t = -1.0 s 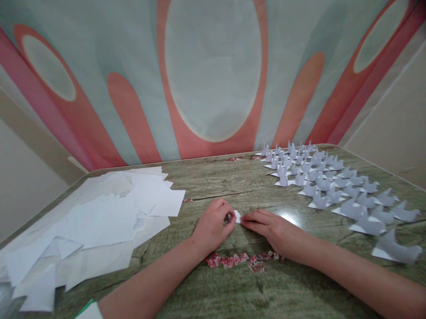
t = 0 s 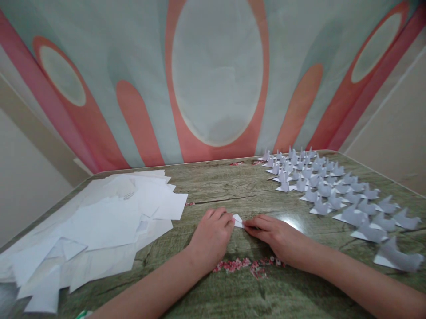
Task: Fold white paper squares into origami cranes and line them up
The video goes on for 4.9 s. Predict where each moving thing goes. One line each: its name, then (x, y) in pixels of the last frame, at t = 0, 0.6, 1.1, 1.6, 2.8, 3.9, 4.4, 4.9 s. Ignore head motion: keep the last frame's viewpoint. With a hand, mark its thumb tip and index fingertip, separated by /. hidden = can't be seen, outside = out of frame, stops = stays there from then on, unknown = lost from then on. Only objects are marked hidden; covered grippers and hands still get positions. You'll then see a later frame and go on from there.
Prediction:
small folded white origami paper: (238, 222) (235, 223) (234, 222) (235, 216) (235, 216) (235, 215) stops
left hand: (231, 232)/(238, 224) (237, 231)/(236, 218) (237, 229)/(238, 219) (233, 218)/(230, 211) (233, 220)/(235, 221) (232, 214)/(236, 203) stops
right hand: (258, 238)/(242, 232) (260, 238)/(241, 233) (241, 227)/(234, 215) (240, 216)/(234, 216) (244, 219)/(237, 216) (242, 211)/(241, 211) (242, 215)/(239, 209) (242, 215)/(239, 208)

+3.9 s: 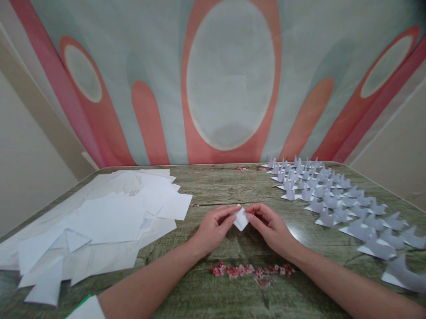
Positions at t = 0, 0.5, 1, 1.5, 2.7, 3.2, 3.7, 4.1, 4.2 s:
left hand: (238, 217)/(243, 207) (236, 216)/(243, 210) (236, 217)/(243, 210) (239, 221)/(244, 210) (242, 230)/(244, 208) (240, 227)/(245, 209) (238, 222)/(243, 210) stops

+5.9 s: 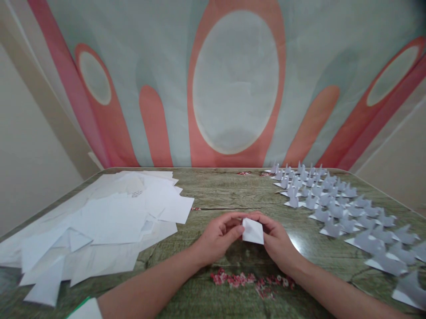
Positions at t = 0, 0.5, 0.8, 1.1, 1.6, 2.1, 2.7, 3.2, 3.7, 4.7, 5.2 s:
small folded white origami paper: (253, 231) (251, 239) (253, 240) (253, 240) (249, 232) (246, 225) (239, 235) stops
left hand: (246, 231)/(250, 218) (245, 231)/(251, 223) (245, 232)/(250, 226) (245, 231)/(249, 226) (244, 227)/(244, 217) (243, 234)/(244, 213) (233, 233)/(244, 229) (235, 235)/(245, 230) (236, 235)/(243, 229) (236, 234)/(241, 230) (237, 230)/(242, 229)
right hand: (247, 230)/(243, 224) (245, 235)/(243, 230) (245, 236)/(244, 233) (245, 235)/(244, 233) (249, 230)/(247, 224) (251, 226)/(245, 220) (248, 235)/(241, 232) stops

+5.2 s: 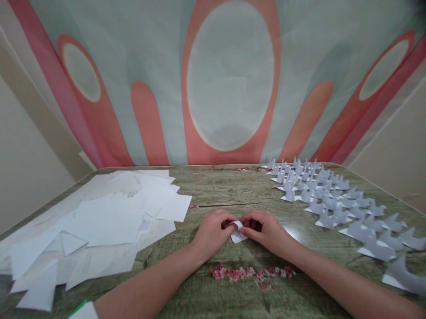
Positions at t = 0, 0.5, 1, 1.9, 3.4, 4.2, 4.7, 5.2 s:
left hand: (235, 226)/(240, 224) (234, 224)/(240, 222) (240, 226)/(241, 223) (240, 224)/(243, 223) (242, 227)/(243, 225) (239, 229)/(242, 226) (237, 232)/(241, 229) (243, 238)/(243, 232)

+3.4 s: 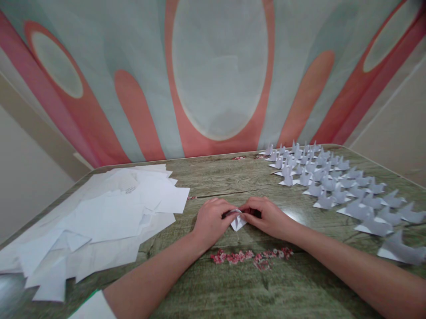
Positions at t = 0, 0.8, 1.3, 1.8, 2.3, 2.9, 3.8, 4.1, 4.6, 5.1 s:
left hand: (239, 214)/(240, 212) (237, 216)/(239, 213) (234, 220)/(238, 217) (240, 225)/(240, 219) (241, 226)/(241, 223) (242, 225)/(239, 223) (230, 223)/(233, 220) (232, 226)/(233, 224) (232, 229)/(236, 223) (235, 232)/(240, 225)
right hand: (243, 217)/(239, 216) (242, 217)/(240, 215) (243, 218)/(241, 217) (244, 218)/(243, 219) (245, 219)/(245, 220) (245, 221)/(244, 220) (248, 220)/(244, 220) (243, 218)/(244, 219) (242, 220)/(244, 217) (242, 225)/(244, 219)

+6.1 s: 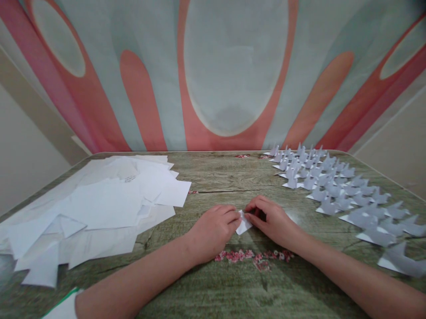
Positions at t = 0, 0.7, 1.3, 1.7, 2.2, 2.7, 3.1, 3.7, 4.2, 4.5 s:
left hand: (236, 231)/(245, 223) (236, 224)/(240, 219) (231, 217)/(236, 209) (234, 214)/(239, 212) (237, 215)/(242, 214) (239, 210)/(246, 211) (241, 209)/(245, 215) (238, 210)/(242, 207) (244, 212)/(244, 210) (245, 214)/(244, 210)
right hand: (248, 214)/(248, 214) (249, 230)/(245, 218) (245, 217)/(241, 216) (247, 216)/(243, 218) (251, 214)/(248, 215) (248, 215)/(244, 214) (246, 213)/(244, 215) stops

